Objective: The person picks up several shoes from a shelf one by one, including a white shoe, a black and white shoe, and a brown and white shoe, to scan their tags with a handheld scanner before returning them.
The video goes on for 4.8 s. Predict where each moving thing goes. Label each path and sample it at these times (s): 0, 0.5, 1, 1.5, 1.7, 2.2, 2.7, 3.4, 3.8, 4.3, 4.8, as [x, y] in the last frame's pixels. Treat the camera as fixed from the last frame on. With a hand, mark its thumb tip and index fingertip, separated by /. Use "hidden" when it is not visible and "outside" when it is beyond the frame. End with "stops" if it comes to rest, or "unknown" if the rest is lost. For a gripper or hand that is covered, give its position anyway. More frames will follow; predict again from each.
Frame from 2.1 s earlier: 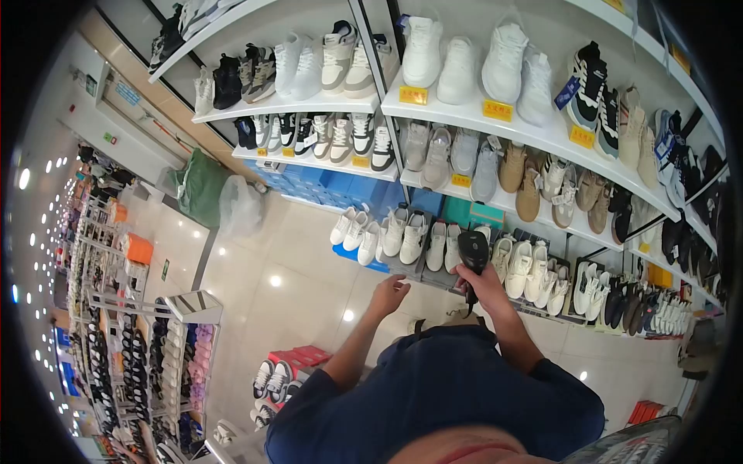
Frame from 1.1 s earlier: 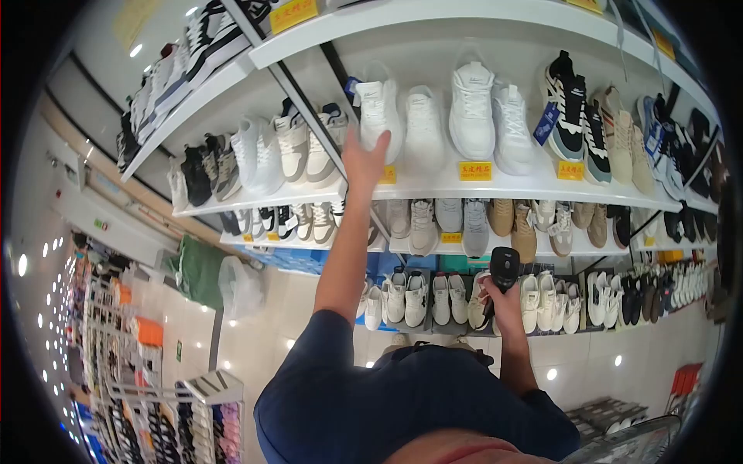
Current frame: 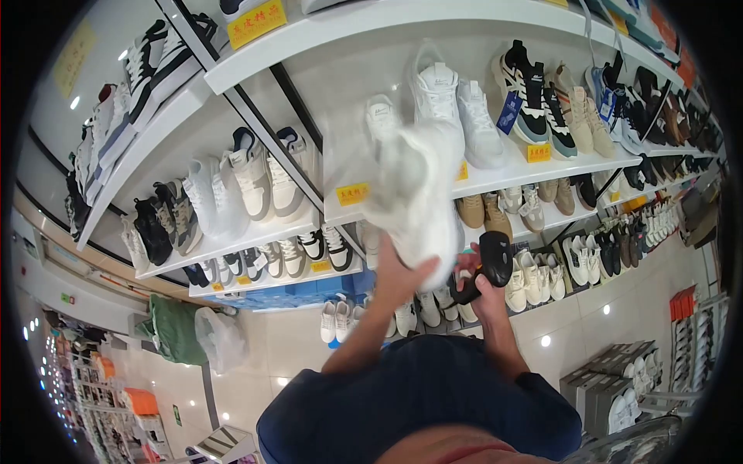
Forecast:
black handheld barcode scanner: [495, 259] [516, 264] [550, 265] hidden hidden hidden hidden hidden hidden hidden hidden
white low-top sneaker with blue tag: [418, 203] [475, 244] [517, 252] [530, 268] [540, 261] [537, 258] [538, 259] [546, 257] [543, 263] [542, 266] [533, 261]
left hand: [435, 259]/[398, 218] [486, 295]/[462, 257] [483, 284]/[469, 257] [466, 246]/[466, 231] [476, 265]/[476, 260] [488, 279]/[482, 271] [490, 278]/[474, 256] [530, 311]/[539, 299] [528, 319]/[538, 306] [525, 323]/[536, 309] [519, 315]/[527, 300]
right hand: [475, 276]/[472, 248] [492, 292]/[486, 261] [550, 284]/[512, 263] [566, 286]/[517, 269] [573, 277]/[523, 261] [568, 272]/[522, 257] [565, 270]/[524, 258] [557, 279]/[522, 265] [551, 281]/[524, 262] [555, 278]/[531, 258] [549, 279]/[520, 260]

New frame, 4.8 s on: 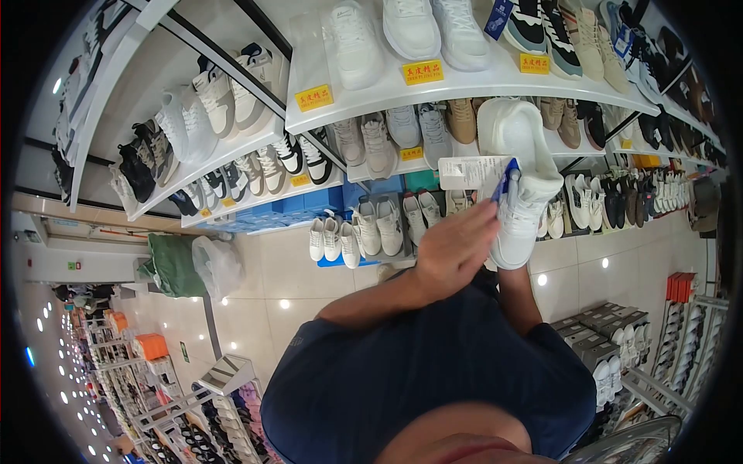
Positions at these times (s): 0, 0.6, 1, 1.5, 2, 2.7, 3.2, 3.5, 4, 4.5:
black handheld barcode scanner: hidden [513, 189] [503, 202] [497, 192] [473, 188] [466, 170] [490, 165] [510, 161] [525, 163] [523, 159]
white low-top sneaker with blue tag: [520, 181] [464, 164] [414, 166] [341, 130] [289, 38] [296, 40] [296, 38] [297, 45] stops
white chunky sneaker with blue tag: [411, 26] [411, 26] [411, 26] [411, 26] [411, 26] [411, 26] [411, 26] [408, 8] [398, 6] [396, 6]
left hand: [486, 239]/[495, 220] [451, 207]/[440, 178] [409, 194]/[444, 184] [353, 171]/[368, 142] [311, 42]/[269, 34] [316, 46]/[269, 49] [329, 49]/[281, 43] [440, 36]/[389, 9] [429, 40]/[377, 16] [427, 37]/[376, 17]
right hand: [538, 206]/[505, 178] [481, 212]/[483, 184] [468, 219]/[478, 180] [472, 206]/[474, 180] [455, 209]/[454, 185] [449, 189]/[447, 173] [474, 181]/[470, 176] [494, 176]/[491, 172] [509, 179]/[506, 168] [506, 177]/[504, 158]

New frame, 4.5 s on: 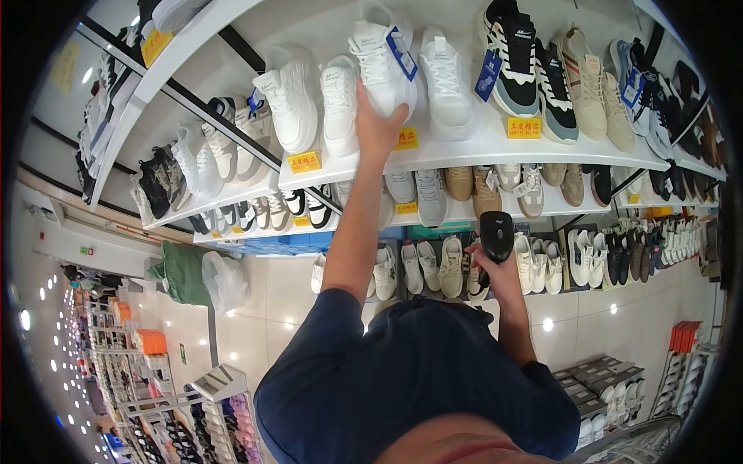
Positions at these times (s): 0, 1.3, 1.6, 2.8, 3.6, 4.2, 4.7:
black handheld barcode scanner: [497, 235] [544, 206] [544, 217] [532, 236] [527, 233] [521, 227] [501, 240]
white chunky sneaker with blue tag: [384, 66] [479, 201] [474, 220] [470, 216] [465, 221] [463, 217] [458, 209]
left hand: [405, 107]/[358, 84] [412, 263]/[419, 223] [407, 282]/[422, 241] [433, 254]/[403, 217] [406, 250]/[407, 223] [398, 232]/[418, 225] [409, 246]/[414, 220]
right hand: [476, 254]/[478, 233] [530, 225]/[524, 184] [519, 232]/[520, 199] [480, 244]/[519, 217] [480, 241]/[516, 215] [473, 241]/[493, 227] [450, 251]/[478, 231]

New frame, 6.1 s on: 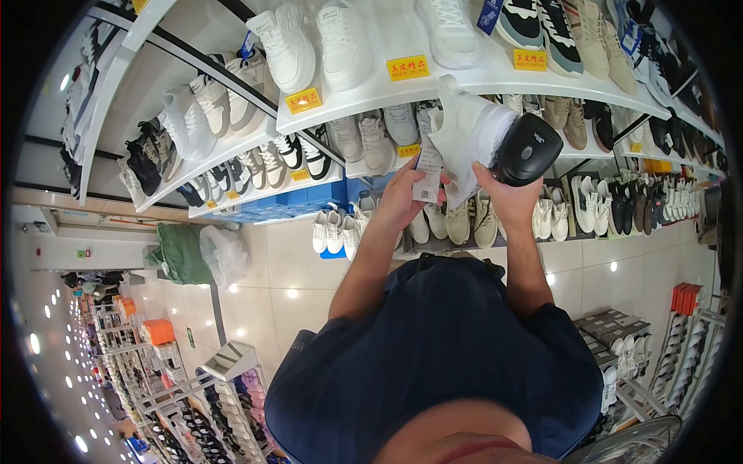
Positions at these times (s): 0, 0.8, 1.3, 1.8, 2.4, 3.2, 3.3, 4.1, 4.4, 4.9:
black handheld barcode scanner: [527, 151] [528, 133] [509, 123] [507, 141] [493, 140] [485, 146] [485, 149] [493, 161] [492, 174] [462, 203]
white chunky sneaker with blue tag: [470, 137] [467, 178] [417, 118] outside [391, 3] [403, 3] [402, 2] [402, 12] stops
left hand: [421, 173]/[435, 153] [439, 213]/[447, 183] [422, 137]/[404, 115] outside [416, 21]/[363, 8] [428, 23]/[377, 8] [427, 23]/[377, 8] [366, 73]/[343, 53] [375, 109]/[356, 90] [414, 238]/[414, 232]
right hand: [476, 165]/[499, 149] [512, 149]/[495, 135] [485, 137]/[487, 119] [487, 157]/[489, 153] [475, 160]/[481, 154] [468, 168]/[475, 158] [467, 170]/[475, 159] [475, 186]/[482, 176] [476, 197]/[481, 187] [449, 225]/[457, 211]

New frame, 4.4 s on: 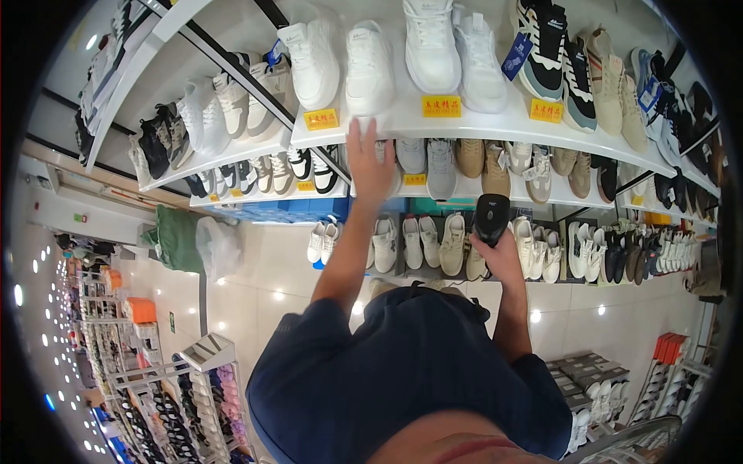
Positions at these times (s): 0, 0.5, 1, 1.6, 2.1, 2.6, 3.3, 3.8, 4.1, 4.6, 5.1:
black handheld barcode scanner: [491, 219] [458, 243] [341, 295] [263, 306] [264, 266] [267, 238] [227, 232] [259, 242] [266, 246] [261, 245] [272, 257]
black and white sneaker with blue tag: [300, 162] [300, 162] [300, 162] [300, 162] [300, 162] [300, 162] [300, 162] [300, 162] [300, 162] [298, 164] [275, 207]
left hand: [389, 141]/[374, 120] [408, 268]/[408, 262] [319, 298]/[322, 292] [262, 317]/[266, 314] [262, 293]/[266, 290] [265, 265]/[270, 262] [229, 239]/[232, 234] [261, 218]/[263, 211] [271, 167]/[273, 158] [282, 141]/[285, 130] [243, 188]/[247, 189]
right hand: [472, 240]/[478, 230] [443, 262]/[452, 249] [331, 315]/[340, 302] [261, 326]/[264, 312] [261, 287]/[264, 279] [260, 258]/[264, 253] [218, 243]/[222, 243] [246, 251]/[252, 248] [253, 249]/[260, 248] [247, 243]/[256, 244] [260, 247]/[266, 251]

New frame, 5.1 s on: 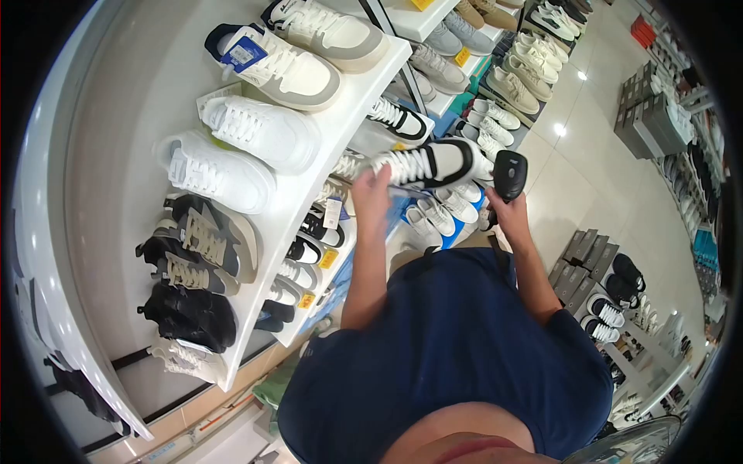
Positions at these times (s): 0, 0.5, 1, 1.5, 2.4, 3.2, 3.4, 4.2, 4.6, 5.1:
black handheld barcode scanner: [510, 176] [557, 142] [541, 117] [528, 111] [543, 99] [527, 97] [525, 91] [511, 93] [502, 104] [525, 99]
black and white sneaker with blue tag: [424, 165] [497, 170] [496, 173] [491, 168] [480, 135] [492, 145] [493, 143] [472, 122] [463, 127] [480, 117]
left hand: [386, 166]/[387, 168] [455, 186]/[458, 203] [463, 185]/[469, 187] [482, 187]/[454, 175] [470, 171]/[421, 158] [476, 182]/[460, 159] [476, 178]/[464, 161] [478, 178]/[439, 167] [465, 181]/[437, 172] [488, 179]/[470, 171]
right hand: [485, 191]/[490, 189] [541, 178]/[532, 129] [536, 148]/[512, 126] [519, 125]/[498, 116] [508, 140]/[515, 98] [514, 143]/[509, 114] [514, 132]/[510, 106] [490, 138]/[492, 107] [482, 148]/[483, 113] [499, 135]/[505, 106]

